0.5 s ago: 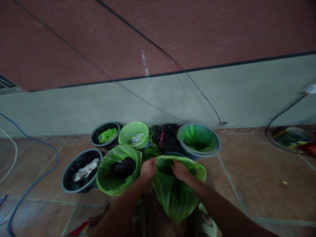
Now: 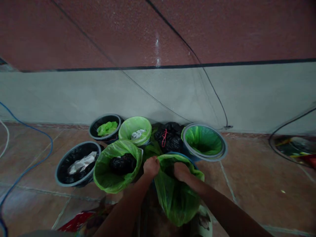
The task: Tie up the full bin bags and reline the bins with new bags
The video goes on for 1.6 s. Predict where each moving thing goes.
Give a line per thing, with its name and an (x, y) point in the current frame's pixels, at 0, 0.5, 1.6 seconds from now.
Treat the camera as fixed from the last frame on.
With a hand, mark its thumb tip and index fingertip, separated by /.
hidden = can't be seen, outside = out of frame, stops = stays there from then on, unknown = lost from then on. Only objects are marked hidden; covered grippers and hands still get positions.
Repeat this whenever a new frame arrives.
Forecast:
left hand: (157, 160)/(158, 162) (157, 159)/(160, 160) (166, 156)/(164, 152)

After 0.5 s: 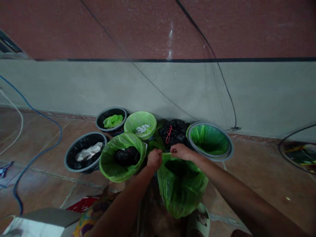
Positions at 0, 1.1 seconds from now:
left hand: (161, 154)/(163, 155) (169, 152)/(167, 147)
right hand: (172, 156)/(171, 155) (190, 154)/(190, 151)

